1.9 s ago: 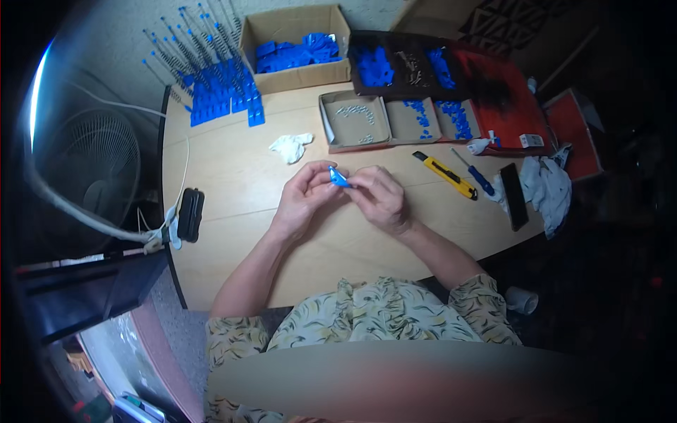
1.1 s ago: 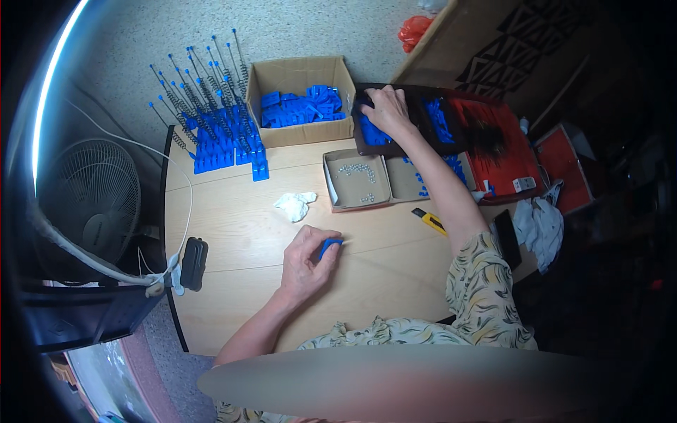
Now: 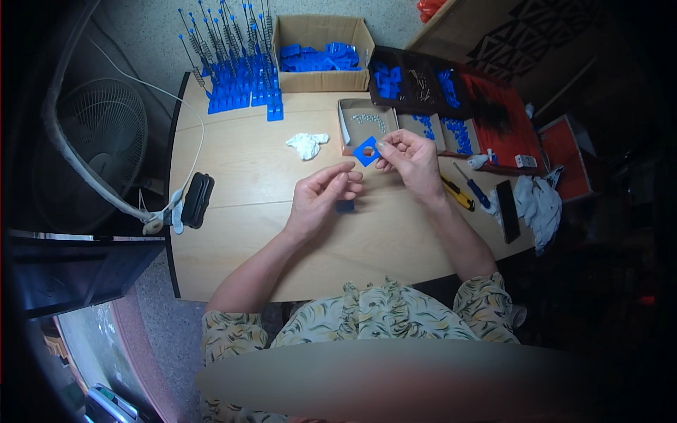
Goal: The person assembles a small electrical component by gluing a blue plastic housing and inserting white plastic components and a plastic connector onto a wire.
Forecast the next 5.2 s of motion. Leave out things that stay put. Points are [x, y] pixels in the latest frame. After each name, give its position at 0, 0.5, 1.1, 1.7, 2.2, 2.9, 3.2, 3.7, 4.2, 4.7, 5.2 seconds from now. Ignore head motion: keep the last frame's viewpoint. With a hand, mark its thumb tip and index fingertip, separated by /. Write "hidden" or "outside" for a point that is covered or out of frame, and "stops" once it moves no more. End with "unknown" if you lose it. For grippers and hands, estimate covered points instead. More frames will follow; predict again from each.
blue plastic plate with round hole: [367, 151] [362, 179] [354, 187] [364, 230] [361, 205] [316, 158] [315, 153] [312, 147] [305, 143] stops
small white glue bottle: [478, 161] [478, 161] [478, 161] [478, 161] [478, 161] [478, 160] [482, 151] [378, 130] [339, 97] [333, 108] [332, 108]
left hand: [344, 177]/[351, 165] [347, 180]/[353, 173] [339, 179]/[358, 166] [360, 218]/[358, 227] [353, 210]/[360, 191] [304, 155]/[320, 148] [298, 152]/[318, 144] [297, 148]/[314, 139] [287, 144]/[307, 138] stops
right hand: [380, 144]/[378, 144] [371, 182]/[371, 177] [370, 207]/[375, 190] [380, 228]/[380, 212] [376, 212]/[365, 216] [475, 162]/[485, 155] [482, 154]/[488, 147] [383, 132]/[375, 115] [347, 99]/[339, 102] [332, 109]/[330, 109] [330, 110]/[330, 113]

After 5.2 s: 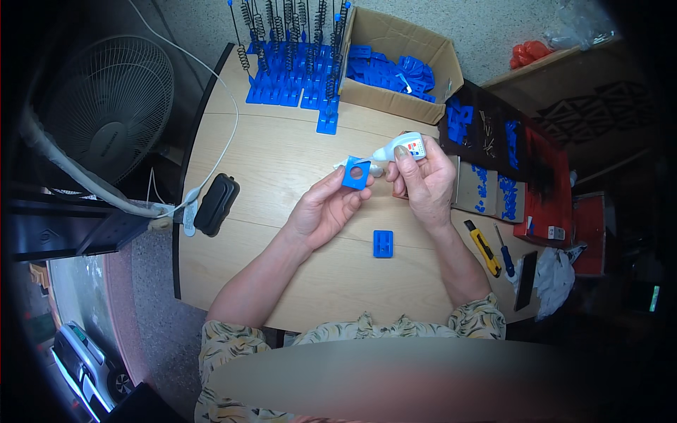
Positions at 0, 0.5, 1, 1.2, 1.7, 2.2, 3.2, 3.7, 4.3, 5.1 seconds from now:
small white glue bottle: [403, 147] [402, 148] [415, 145] [414, 150] [414, 150] [419, 148] [406, 160] [412, 156] [399, 165] [410, 158]
right hand: [400, 149]/[396, 150] [399, 149]/[395, 149] [416, 145]/[404, 141] [412, 151]/[406, 152] [408, 152]/[404, 155] [413, 149]/[407, 153] [398, 164]/[397, 161] [408, 156]/[401, 161] [390, 170]/[390, 165] [409, 159]/[405, 157]

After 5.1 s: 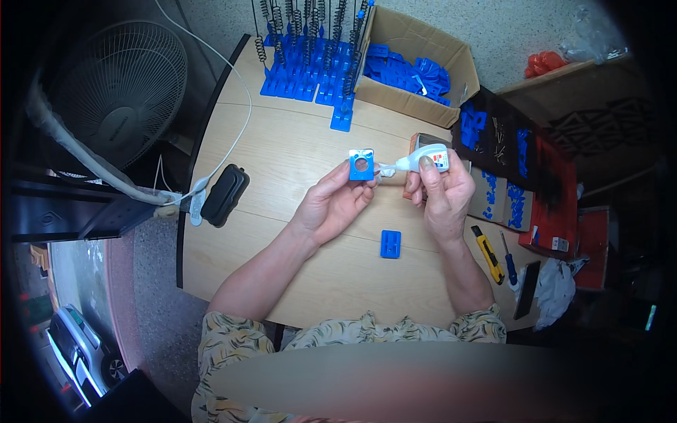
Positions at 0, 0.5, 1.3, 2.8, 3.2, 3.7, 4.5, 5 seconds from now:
blue plastic plate with round hole: [362, 165] [362, 165] [363, 166] [358, 162] [372, 169] [393, 195] [415, 238] [415, 253]
small white glue bottle: [425, 159] [421, 161] [420, 157] [521, 235] [522, 227] [524, 238] stops
left hand: [344, 163]/[365, 158] [343, 163]/[365, 158] [347, 166]/[369, 160] [339, 160]/[357, 157] [355, 166]/[374, 163] [377, 192]/[395, 187] [400, 233]/[414, 231] [403, 249]/[399, 253]
right hand: [423, 160]/[418, 158] [418, 161]/[415, 160] [427, 159]/[413, 158] [517, 233]/[522, 233] [516, 227]/[524, 230] [463, 248]/[486, 223] [407, 258]/[424, 220] [405, 274]/[425, 233]

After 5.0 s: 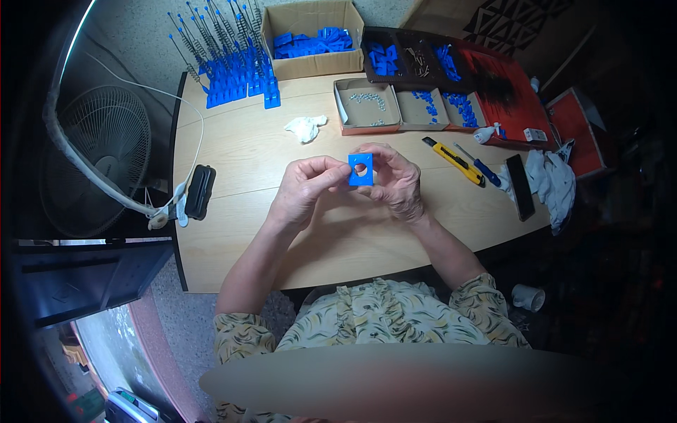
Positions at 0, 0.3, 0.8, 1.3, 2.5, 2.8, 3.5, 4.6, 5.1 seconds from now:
blue grooved plastic housing: [345, 176] [345, 176] [345, 176] [342, 170] [282, 96] stops
blue plastic plate with round hole: [361, 169] [366, 168] [404, 146] [394, 146] [305, 77] [306, 80] stops
left hand: [346, 168]/[348, 176] [353, 167]/[354, 174] [330, 170]/[326, 161] [350, 186]/[344, 156] [277, 89]/[284, 87] [273, 87]/[282, 79] [273, 86]/[289, 80] [265, 94]/[287, 89] [266, 92]/[288, 87]
right hand: [361, 192]/[362, 149] [367, 193]/[368, 148] [405, 165]/[399, 130] [398, 159]/[389, 130] [310, 87]/[305, 62] [309, 93]/[304, 66] [310, 97]/[305, 67] [310, 106]/[305, 69] [310, 106]/[305, 67]

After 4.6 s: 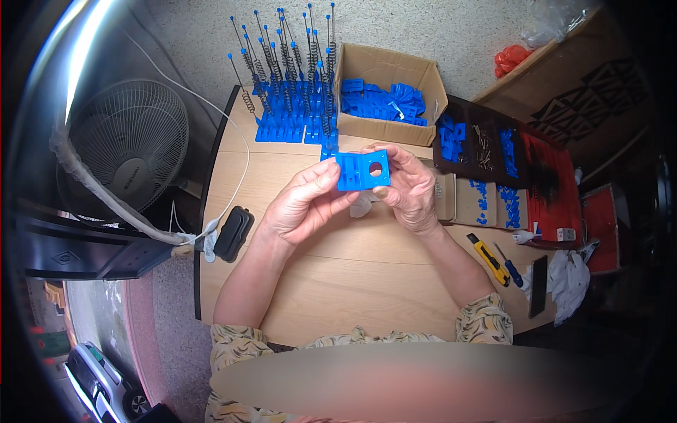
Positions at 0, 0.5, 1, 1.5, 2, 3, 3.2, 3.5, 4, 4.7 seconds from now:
blue grooved plastic housing: [350, 171] [351, 170] [351, 174] [356, 201] [358, 204] [357, 209] [357, 208] [355, 207] stops
blue plastic plate with round hole: [376, 169] [376, 168] [376, 173] [380, 194] [378, 202] [367, 207] [359, 208] stops
left hand: [330, 165]/[352, 160] [331, 164]/[354, 158] [334, 169]/[357, 159] [339, 197]/[362, 184] [343, 200]/[364, 189] stops
right hand: [376, 196]/[378, 145] [376, 196]/[380, 144] [375, 200]/[377, 149] [382, 219]/[382, 172] [383, 228]/[380, 181] [372, 226]/[365, 191] [368, 223]/[358, 192] stops

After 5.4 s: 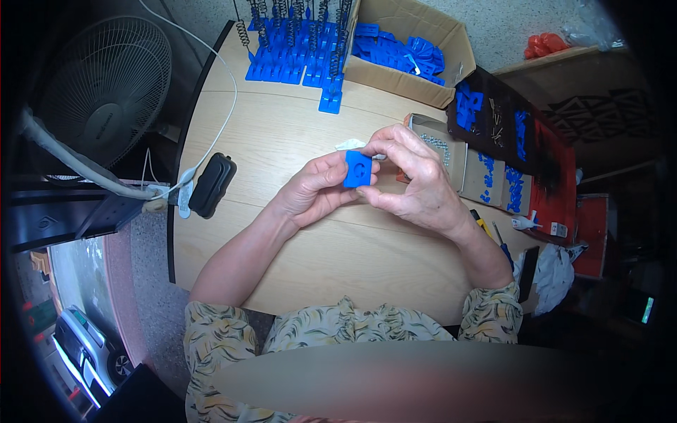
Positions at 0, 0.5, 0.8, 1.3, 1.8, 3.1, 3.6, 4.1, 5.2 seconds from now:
blue grooved plastic housing: [358, 170] [360, 173] [364, 147] [368, 133] [365, 129] [364, 130] [365, 131] [366, 130] [365, 139]
blue plastic plate with round hole: [359, 169] [361, 173] [364, 147] [370, 133] [366, 129] [365, 130] [365, 131] [366, 130] [365, 139]
left hand: [342, 165]/[369, 153] [347, 168]/[371, 155] [348, 142]/[375, 132] [352, 127]/[384, 117] [351, 124]/[381, 115] [349, 123]/[376, 119] [350, 122]/[376, 124] [348, 122]/[376, 121] [351, 136]/[376, 126]
right hand: [371, 186]/[367, 154] [372, 191]/[370, 161] [378, 166]/[375, 131] [386, 155]/[385, 116] [382, 150]/[378, 111] [377, 146]/[372, 114] [377, 148]/[375, 119] [378, 144]/[378, 123] [378, 157]/[379, 130]

